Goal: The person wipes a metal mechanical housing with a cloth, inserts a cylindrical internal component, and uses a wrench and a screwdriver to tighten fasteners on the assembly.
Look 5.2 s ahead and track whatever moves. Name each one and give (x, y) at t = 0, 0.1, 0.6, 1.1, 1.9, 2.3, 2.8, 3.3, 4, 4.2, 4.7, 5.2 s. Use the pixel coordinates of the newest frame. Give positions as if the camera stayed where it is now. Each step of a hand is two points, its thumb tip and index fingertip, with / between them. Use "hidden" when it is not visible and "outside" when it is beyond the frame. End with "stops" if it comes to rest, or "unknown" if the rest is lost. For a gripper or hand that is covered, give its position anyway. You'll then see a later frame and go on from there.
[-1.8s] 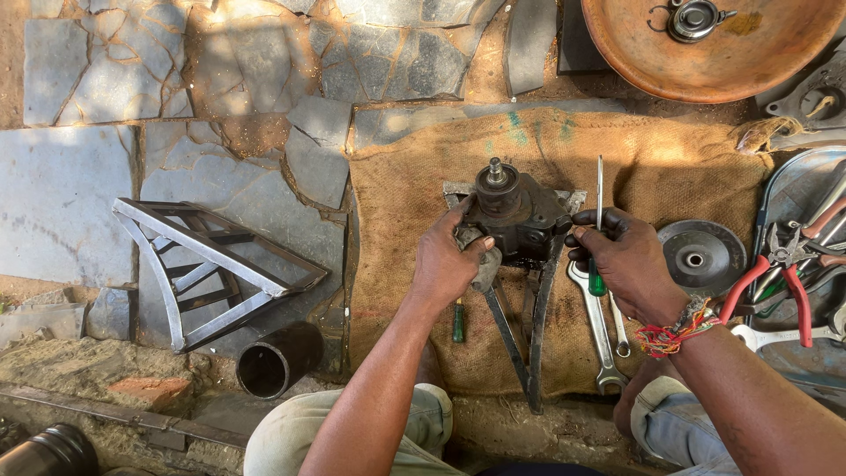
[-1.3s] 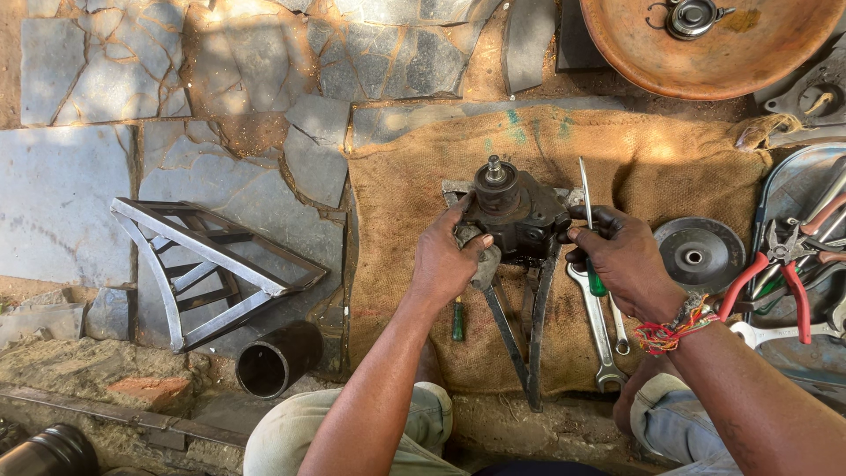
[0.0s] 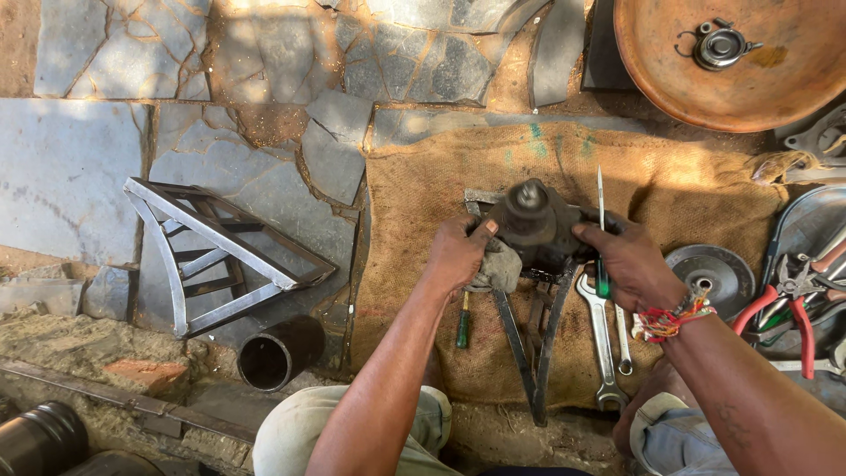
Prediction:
dark metal pump housing: (535, 225) (541, 232) (548, 315) (546, 306) (546, 305) (548, 293) (539, 300) (541, 299) (549, 304) (559, 299) stops
dirty grey cloth: (498, 267) (501, 275) (492, 348) (485, 344) (488, 344) (485, 339) (476, 331) (486, 333) (497, 354) (504, 368) (503, 374) (500, 375)
long green-handled screwdriver: (601, 233) (608, 243) (617, 324) (610, 320) (611, 315) (629, 288) (624, 294) (611, 323) (613, 327) (627, 306) (621, 305) (620, 305)
left hand: (493, 228)/(487, 241) (498, 233)/(491, 241) (501, 311)/(496, 310) (496, 304)/(485, 306) (494, 299)/(492, 291) (501, 317)/(488, 313) (490, 292)/(485, 293) (519, 291)/(497, 276) (539, 329)/(526, 287) (542, 342)/(524, 265) (544, 348)/(513, 268) (550, 358)/(517, 268)
right hand: (577, 228)/(575, 218) (585, 244)/(582, 230) (608, 337)/(603, 320) (597, 296)/(592, 322) (596, 297)/(593, 319) (600, 294)/(607, 278) (601, 286)/(595, 283) (605, 281)/(594, 319) (604, 303)/(595, 316) (620, 306)/(609, 281) (609, 310)/(594, 273) (609, 312)/(592, 271)

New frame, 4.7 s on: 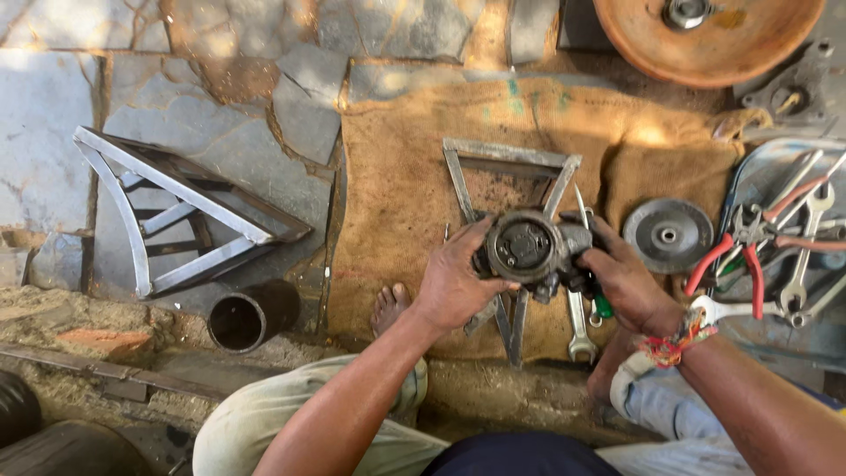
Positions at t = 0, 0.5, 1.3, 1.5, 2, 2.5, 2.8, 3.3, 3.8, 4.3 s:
dark metal pump housing: (531, 251) (532, 250) (530, 253) (531, 253) (532, 255) (533, 253) (534, 253) (536, 251) (537, 261) (524, 278)
dirty grey cloth: (480, 317) (476, 318) (475, 318) (474, 318) (474, 319) hidden hidden hidden (492, 334) (486, 346)
long green-handled screwdriver: (591, 251) (591, 250) (590, 252) (592, 252) (594, 254) (595, 253) (597, 252) (605, 256) (612, 252) (590, 280)
left hand: (519, 290)/(490, 215) (525, 298)/(493, 215) (526, 303)/(495, 213) (526, 301)/(495, 214) (525, 304)/(495, 213) (531, 299)/(490, 216) (525, 299)/(493, 215) (531, 308)/(502, 198) (550, 324)/(513, 222) (544, 331)/(509, 249)
right hand: (580, 256)/(566, 223) (581, 256)/(564, 220) (578, 261)/(564, 222) (580, 261)/(568, 221) (583, 260)/(569, 222) (577, 262)/(566, 219) (577, 263)/(568, 222) (604, 249)/(582, 223) (603, 246)/(581, 237) (567, 260)/(558, 270)

